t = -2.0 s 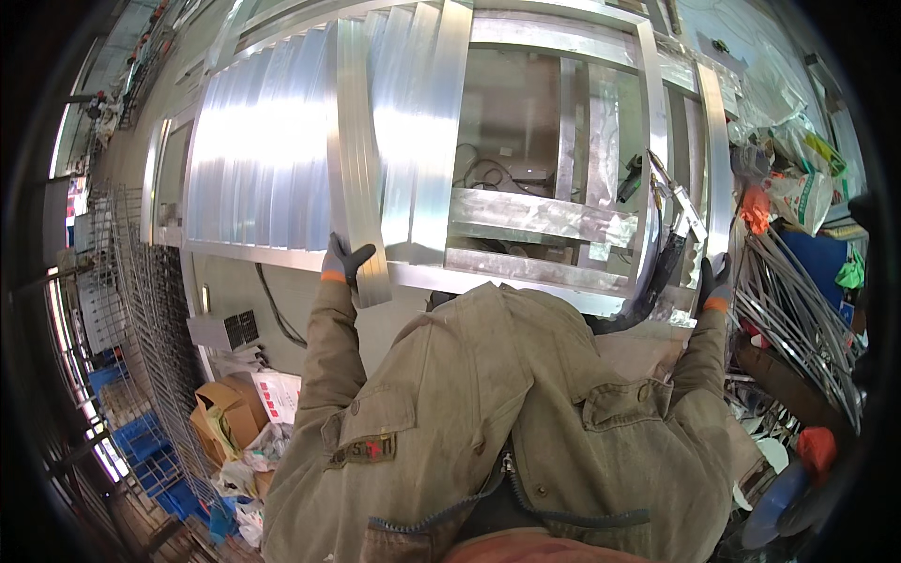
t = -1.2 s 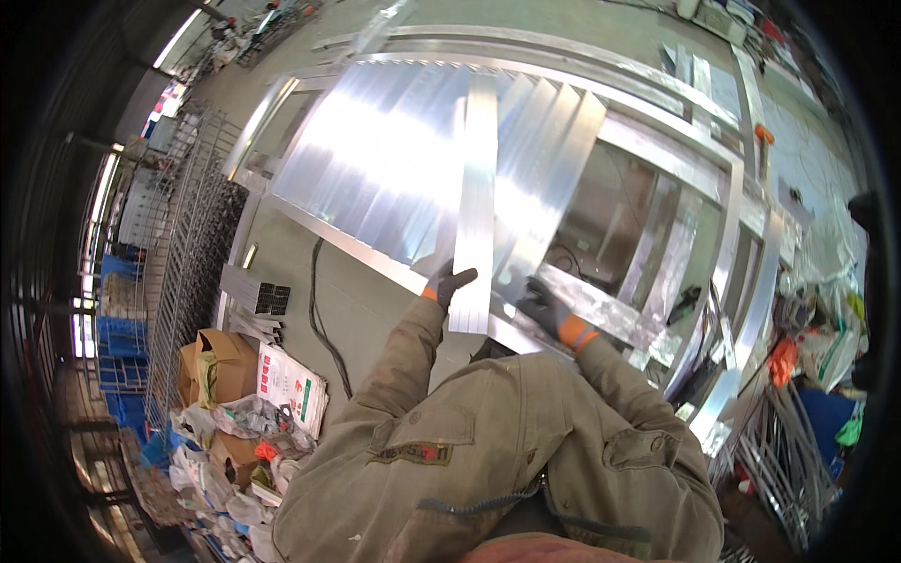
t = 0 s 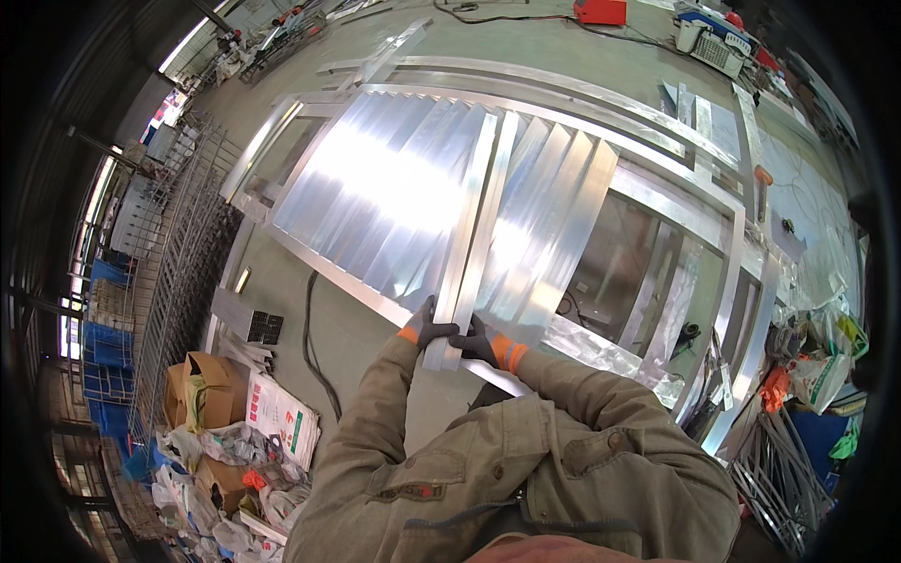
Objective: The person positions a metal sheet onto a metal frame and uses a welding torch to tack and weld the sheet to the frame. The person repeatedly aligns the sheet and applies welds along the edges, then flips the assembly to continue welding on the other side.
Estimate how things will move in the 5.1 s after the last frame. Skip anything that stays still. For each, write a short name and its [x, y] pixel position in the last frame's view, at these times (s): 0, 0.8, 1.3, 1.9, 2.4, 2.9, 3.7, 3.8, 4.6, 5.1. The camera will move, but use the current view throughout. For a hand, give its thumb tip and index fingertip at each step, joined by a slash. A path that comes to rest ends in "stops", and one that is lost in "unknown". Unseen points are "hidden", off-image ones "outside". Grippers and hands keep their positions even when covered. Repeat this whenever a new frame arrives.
long aluminum slat: [481, 236] [444, 207] [447, 210] [550, 227] [595, 275] [590, 277] [586, 277] [587, 276] [576, 300] [573, 304]
long aluminum slat: [477, 239] [489, 232] [496, 230] stops
long aluminum slat: [465, 232] [424, 203] [438, 209] [428, 204] [424, 215] [430, 246] stops
long aluminum slat: [467, 235] [436, 207] [437, 216] [445, 209] [447, 212] [447, 251] stops
left hand: [456, 329]/[448, 301] [431, 312]/[388, 283] [441, 297]/[440, 282] [446, 302]/[402, 287] [432, 296]/[391, 278] [544, 346]/[537, 334] [543, 341]/[534, 330] [543, 341]/[535, 331] [546, 341]/[536, 341] [547, 343]/[535, 339]
right hand: [451, 335]/[451, 313] [455, 322]/[475, 333] [438, 331]/[430, 322] [520, 349]/[517, 335] [548, 384]/[539, 366] [551, 381]/[541, 369] [564, 351]/[556, 348] stops

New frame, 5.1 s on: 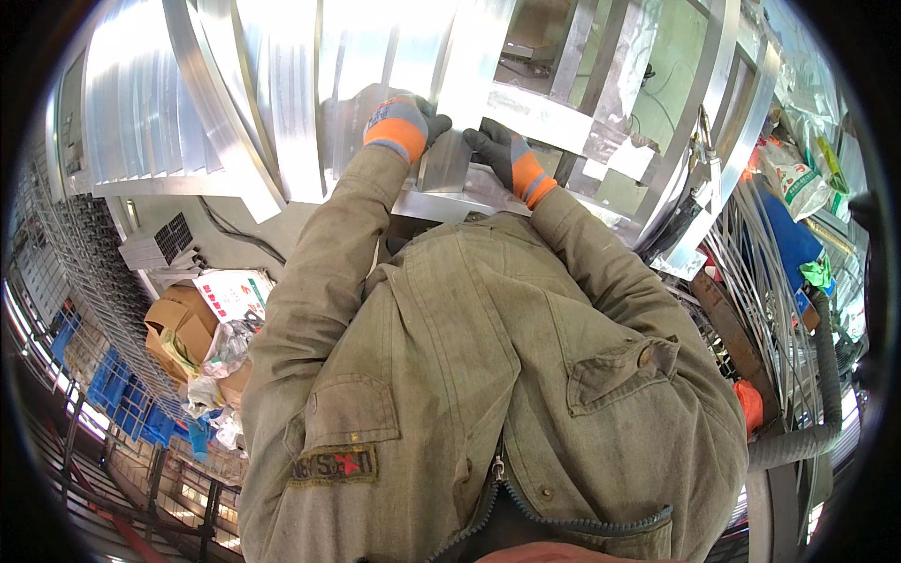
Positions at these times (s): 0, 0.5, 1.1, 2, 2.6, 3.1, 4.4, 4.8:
long aluminum slat: [472, 59] [472, 67] [477, 73] [466, 90] stops
long aluminum slat: [296, 73] [296, 73] [296, 73] [391, 175] [476, 219] [471, 216] hidden hidden
handheld welding torch: [704, 158] [704, 158] [707, 165] [707, 209] [526, 179] [510, 169] stops
left hand: [445, 125]/[427, 120] [445, 122]/[421, 116] [434, 114]/[412, 108] stops
right hand: [468, 132]/[462, 132] [533, 144]/[525, 135] [687, 202]/[684, 213] [698, 245]/[686, 217] [549, 207]/[534, 183] [542, 190]/[539, 180] [545, 187]/[538, 172] [549, 187]/[540, 174]

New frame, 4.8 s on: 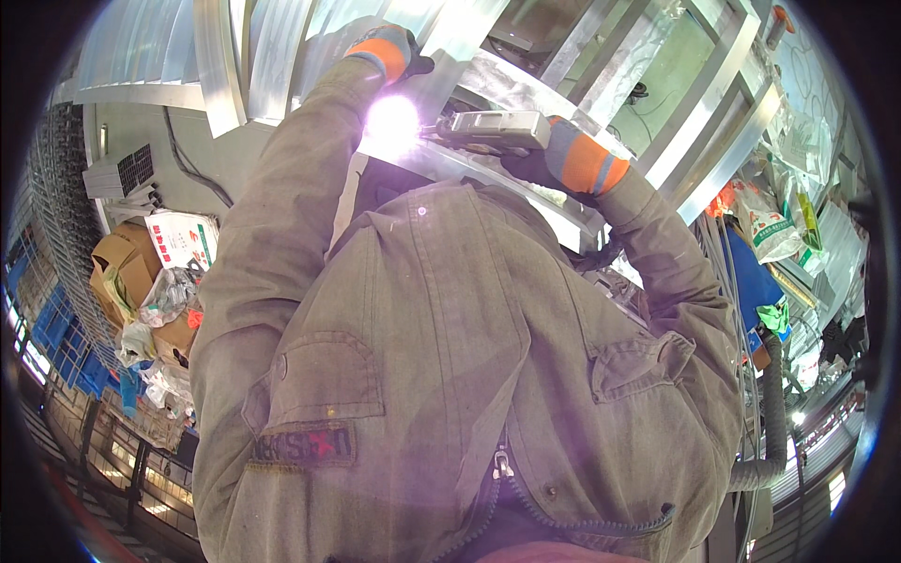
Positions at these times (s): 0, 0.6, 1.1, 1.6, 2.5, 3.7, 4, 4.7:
long aluminum slat: [456, 38] [456, 39] [455, 39] [456, 39] [467, 3] stops
long aluminum slat: hidden hidden hidden hidden hidden outside outside [512, 43]
handheld welding torch: [489, 129] [495, 132] [499, 136] [505, 137] [565, 157] [588, 186] [587, 185] [602, 190]
left hand: [429, 66]/[405, 57] [429, 68]/[405, 57] [428, 64]/[408, 55] [423, 64]/[404, 50] [300, 32]/[259, 24] [479, 53]/[467, 48] [477, 55]/[465, 49] [494, 61]/[472, 52]
right hand: [519, 159]/[512, 145] [525, 159]/[518, 144] [533, 158]/[526, 144] [545, 157]/[541, 146] [572, 195]/[574, 168] [584, 219]/[587, 194] [583, 217]/[587, 192] [590, 220]/[598, 196]

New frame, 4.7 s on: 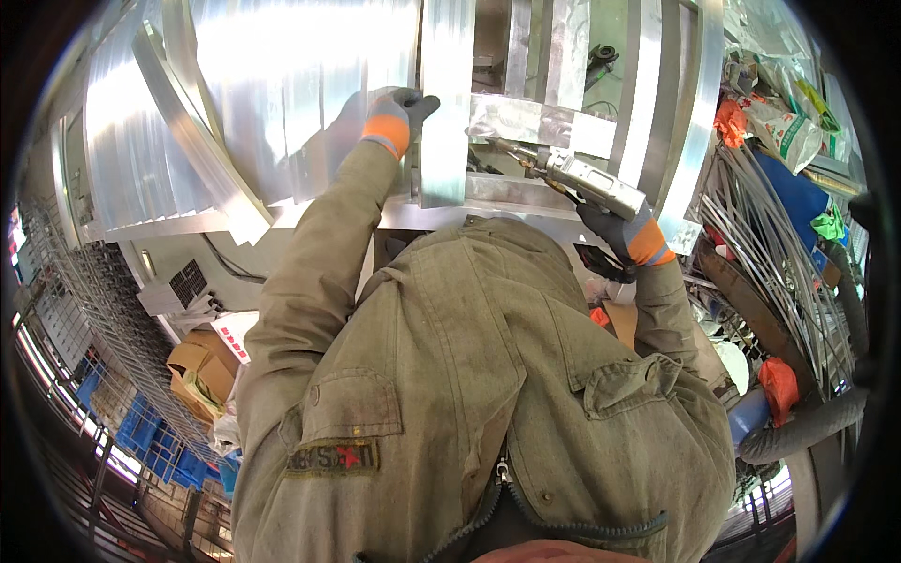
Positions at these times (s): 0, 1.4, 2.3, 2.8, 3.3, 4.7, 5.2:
handheld welding torch: [583, 177] [500, 167] [487, 171] [489, 172] [494, 172] [515, 173] [520, 172]
right hand: [582, 212]/[582, 184] [546, 174]/[529, 161] [518, 191]/[517, 178] [523, 187]/[520, 176] [530, 185]/[529, 174] [545, 193]/[539, 181] [554, 197]/[543, 182]

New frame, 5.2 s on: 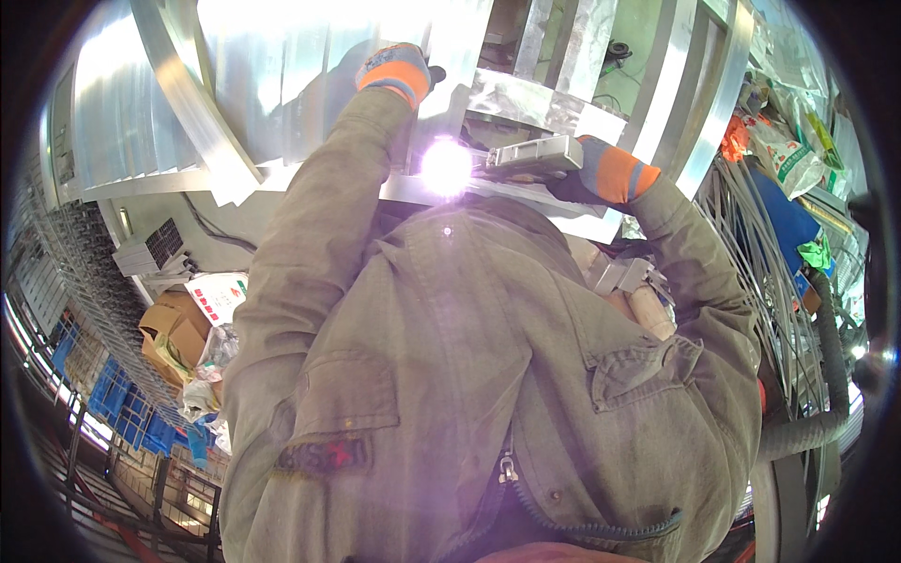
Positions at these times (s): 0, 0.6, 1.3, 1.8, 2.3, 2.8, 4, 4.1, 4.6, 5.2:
long aluminum slat: [453, 59] [470, 27] stops
long aluminum slat: [176, 96] [168, 75] [186, 74] [528, 25] [541, 20] [520, 64] [507, 63] [508, 64] stops
handheld welding torch: [527, 156] [587, 206] [611, 207] [662, 212] [664, 204] [675, 200] [576, 168] [561, 166] [547, 169] [539, 168]
left hand: [439, 71]/[415, 75] [227, 95]/[177, 109] [218, 118]/[214, 128] [472, 88]/[451, 83] [484, 77]/[464, 74] [490, 72]/[466, 69] [480, 76]/[454, 69] stops
right hand: [558, 185]/[548, 169] [576, 232]/[583, 209] [591, 236]/[603, 209] [646, 232]/[658, 208] [648, 224]/[661, 200] [653, 220]/[660, 202] [582, 202]/[571, 172] [574, 198]/[562, 173] [565, 199]/[555, 179] [580, 187]/[574, 170]

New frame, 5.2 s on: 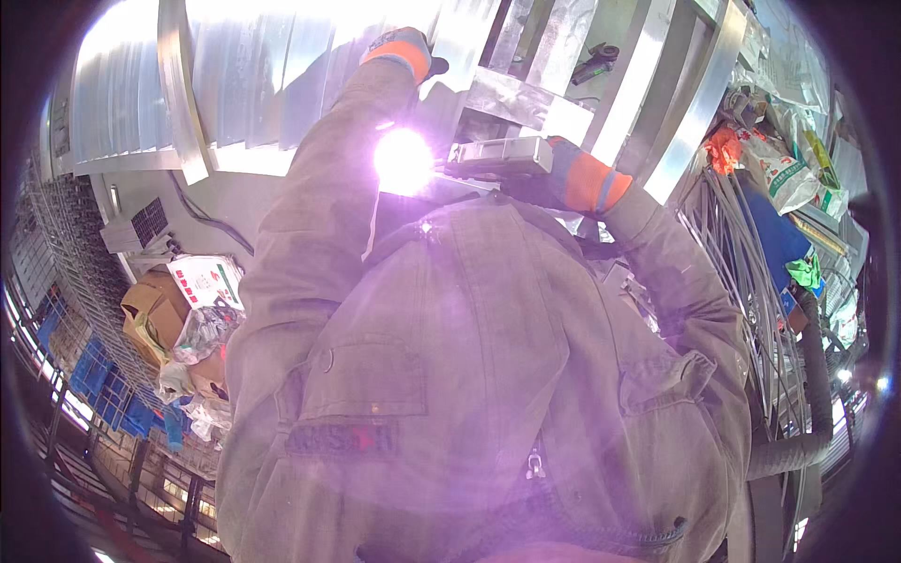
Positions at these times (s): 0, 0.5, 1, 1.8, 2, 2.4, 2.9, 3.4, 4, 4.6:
long aluminum slat: [176, 83] [176, 83] [176, 83] [176, 83] [176, 83] [176, 83] [176, 83] [172, 35] outside [523, 24]
handheld welding torch: [493, 156] [495, 157] [502, 161] [512, 166] [516, 166] [519, 168] [572, 174] [577, 176] [589, 176] [613, 200]
left hand: [440, 67]/[417, 61] [443, 65]/[416, 58] [442, 65]/[415, 62] [442, 65]/[415, 63] [442, 65]/[414, 60] [444, 64]/[417, 60] [420, 51]/[386, 56] [213, 115]/[173, 113] [250, 86]/[252, 86] [463, 102]/[451, 100]
right hand: [536, 176]/[530, 159] [538, 176]/[531, 164] [540, 181]/[532, 169] [540, 187]/[536, 169] [541, 191]/[536, 173] [545, 190]/[545, 173] [564, 206]/[562, 175] [560, 202]/[571, 173] [573, 206]/[585, 178] [589, 224]/[605, 197]

